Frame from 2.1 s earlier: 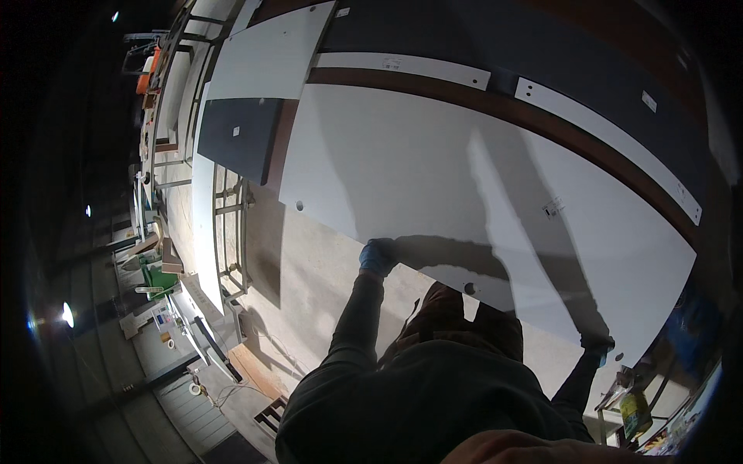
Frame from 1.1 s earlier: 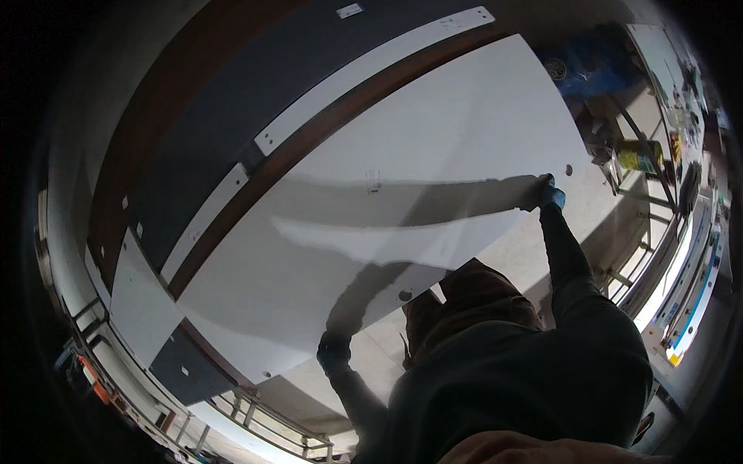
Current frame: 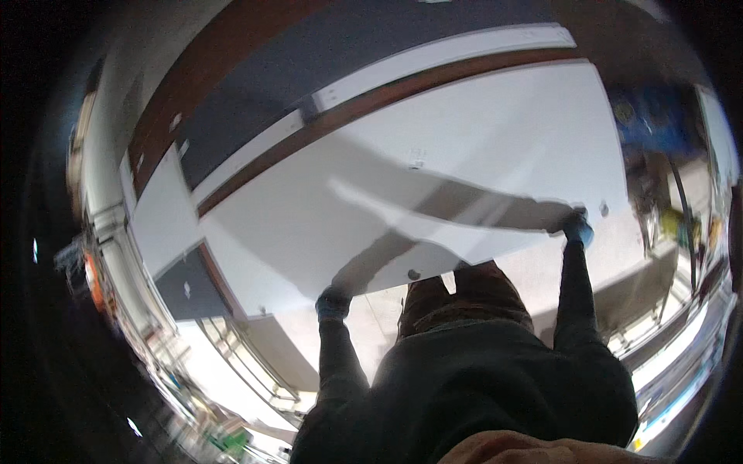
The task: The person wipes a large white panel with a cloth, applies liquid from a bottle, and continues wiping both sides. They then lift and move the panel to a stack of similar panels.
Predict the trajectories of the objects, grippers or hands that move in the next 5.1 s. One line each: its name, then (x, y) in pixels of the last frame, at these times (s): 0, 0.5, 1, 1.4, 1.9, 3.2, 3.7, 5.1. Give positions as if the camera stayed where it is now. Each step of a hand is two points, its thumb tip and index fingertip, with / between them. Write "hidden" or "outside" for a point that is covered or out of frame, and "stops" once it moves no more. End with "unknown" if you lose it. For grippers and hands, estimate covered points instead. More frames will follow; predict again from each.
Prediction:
large white panel with three hinge holes: (401, 191) (387, 190) (356, 210) (357, 211) (355, 207) (361, 209) (368, 202) (394, 197)
left hand: (347, 293)/(343, 287) (358, 284)/(368, 279) (362, 282)/(377, 273) (369, 280)/(385, 269) (372, 277)/(384, 265) (363, 282)/(371, 276) (366, 276)/(374, 268) (384, 275)/(395, 266)
right hand: (568, 211)/(570, 214) (502, 133)/(505, 108) (397, 102)/(391, 82) (386, 110)/(388, 97) (383, 112)/(389, 102) (426, 220)/(417, 200) (452, 207)/(445, 187) (416, 114)/(412, 91)

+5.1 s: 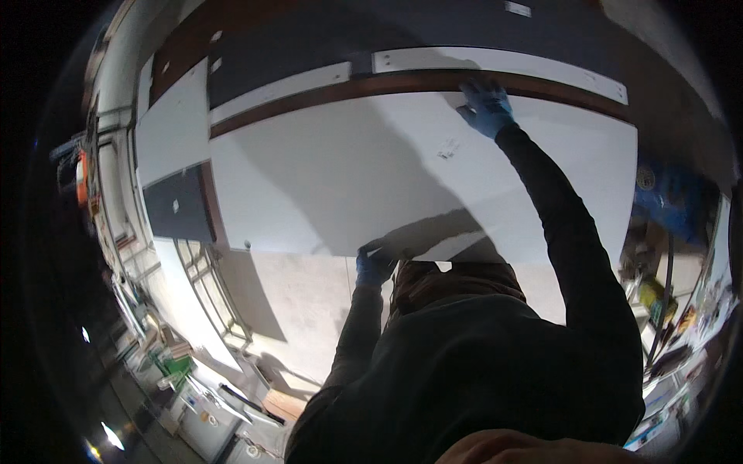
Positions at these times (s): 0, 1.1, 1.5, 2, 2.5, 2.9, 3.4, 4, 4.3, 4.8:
large white panel with three hinge holes: (412, 176) (374, 177) (369, 179) (374, 180) (368, 174) (366, 173) (385, 168) (401, 182) stops
left hand: (377, 246)/(390, 241) (378, 250)/(383, 238) (370, 247)/(384, 244) (359, 254)/(374, 249) (371, 266)/(360, 254) (340, 259)/(355, 257) (360, 265)/(351, 251) (361, 263)/(366, 260) (358, 264)/(363, 256) (371, 260)/(375, 252)
right hand: (461, 108)/(465, 85) (434, 103)/(451, 89) (435, 103)/(452, 91) (432, 102)/(452, 92) (427, 94)/(449, 86) (447, 101)/(455, 85) (643, 208)/(650, 213) (644, 220)/(659, 220) (534, 177)/(538, 155) (448, 110)/(454, 89)

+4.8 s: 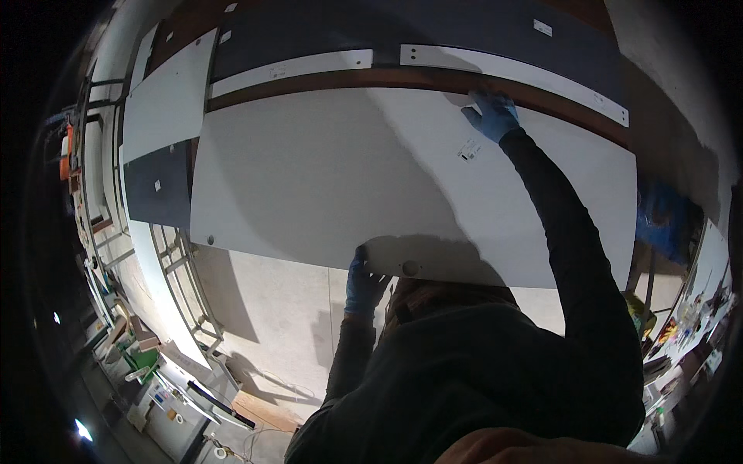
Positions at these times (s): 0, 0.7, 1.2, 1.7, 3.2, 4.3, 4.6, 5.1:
large white panel with three hinge holes: (412, 176) (393, 169) (395, 155) (407, 165) (388, 179) (413, 214) (408, 229) (411, 226)
left hand: (375, 255)/(378, 248) (361, 251)/(365, 245) (340, 220)/(352, 218) (360, 251)/(356, 239) (336, 245)/(345, 244) (346, 263)/(356, 263) (345, 271)/(355, 270) (344, 274)/(353, 275)
right hand: (467, 110)/(474, 91) (455, 92)/(476, 96) (456, 86)/(472, 90) (488, 109)/(499, 111) (426, 105)/(448, 104) (424, 135)/(442, 138) (423, 156)/(440, 159) (420, 157)/(444, 157)

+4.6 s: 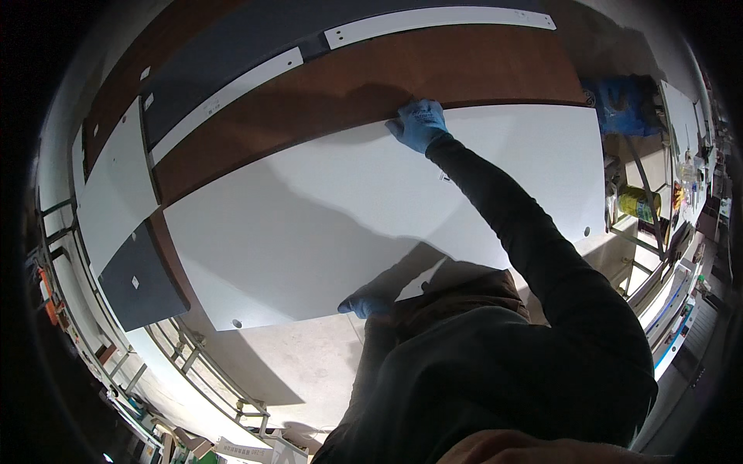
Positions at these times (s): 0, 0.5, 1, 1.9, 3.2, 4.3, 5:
large white panel with three hinge holes: (404, 209) (405, 205) (427, 213) (591, 287) (649, 227) (634, 68) outside
left hand: (358, 284)/(368, 280) (358, 289)/(368, 286) (349, 294)/(352, 291) (513, 320)/(518, 305) (678, 212)/(678, 214) (648, 30)/(648, 33) unknown
right hand: (389, 124)/(406, 122) (387, 127)/(408, 120) (410, 116)/(429, 104) (644, 229)/(637, 223) (651, 220)/(643, 218) (635, 92)/(630, 98) outside/(574, 1)

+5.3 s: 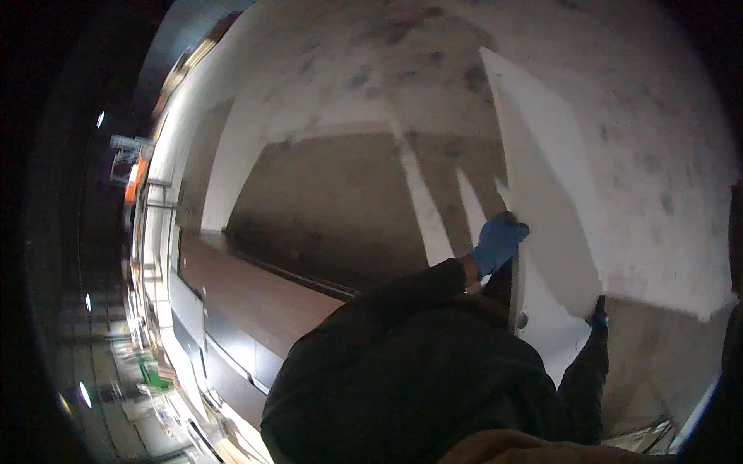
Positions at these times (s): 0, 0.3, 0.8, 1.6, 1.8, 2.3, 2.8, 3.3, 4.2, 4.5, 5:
large white panel with three hinge holes: (557, 267) (519, 148) (368, 46) (237, 115) (222, 136) (208, 178) (208, 201) (211, 210) (232, 215) (212, 214) (206, 217)
left hand: (525, 228)/(519, 232) (459, 120)/(458, 127) (320, 56)/(327, 60) (253, 125)/(261, 131) (240, 143)/(249, 142) (223, 165)/(234, 164) (221, 182)/(228, 180) (228, 189)/(233, 186) (240, 195)/(240, 191) (233, 200)/(240, 194) (221, 200)/(229, 199)
right hand: (595, 295)/(596, 299) (588, 168)/(594, 168) (396, 12)/(408, 12) (210, 122)/(217, 116) (198, 155)/(204, 151) (192, 208)/(194, 208) (199, 232)/(201, 234) (199, 240)/(201, 240) (178, 224)/(174, 227) (193, 191)/(196, 184) (195, 193)/(197, 188)

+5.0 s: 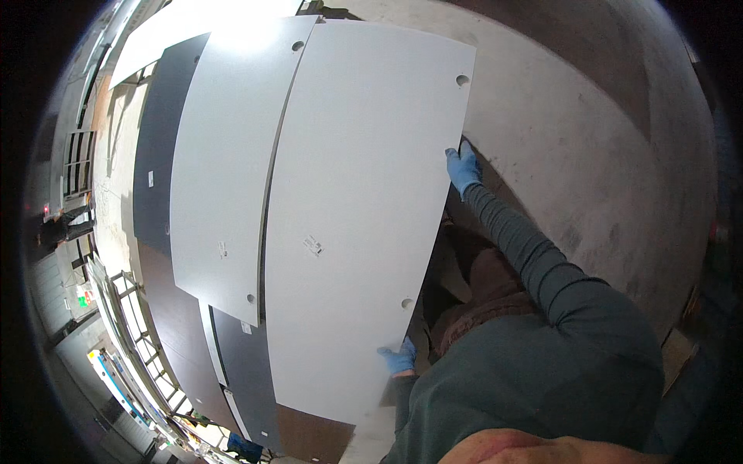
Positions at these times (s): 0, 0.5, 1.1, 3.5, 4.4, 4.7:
large white panel with three hinge holes: (354, 255) (351, 257) (342, 255) (330, 253) (319, 160) (312, 140)
left hand: (384, 340)/(390, 332) (350, 328)/(346, 356) (364, 362)/(371, 347) (348, 371)/(349, 380) (370, 106)/(324, 106) unknown
right hand: (448, 149)/(463, 140) (443, 90)/(455, 62) (427, 80)/(433, 55) (420, 80)/(423, 58) (432, 70)/(452, 60) (427, 67)/(450, 47)

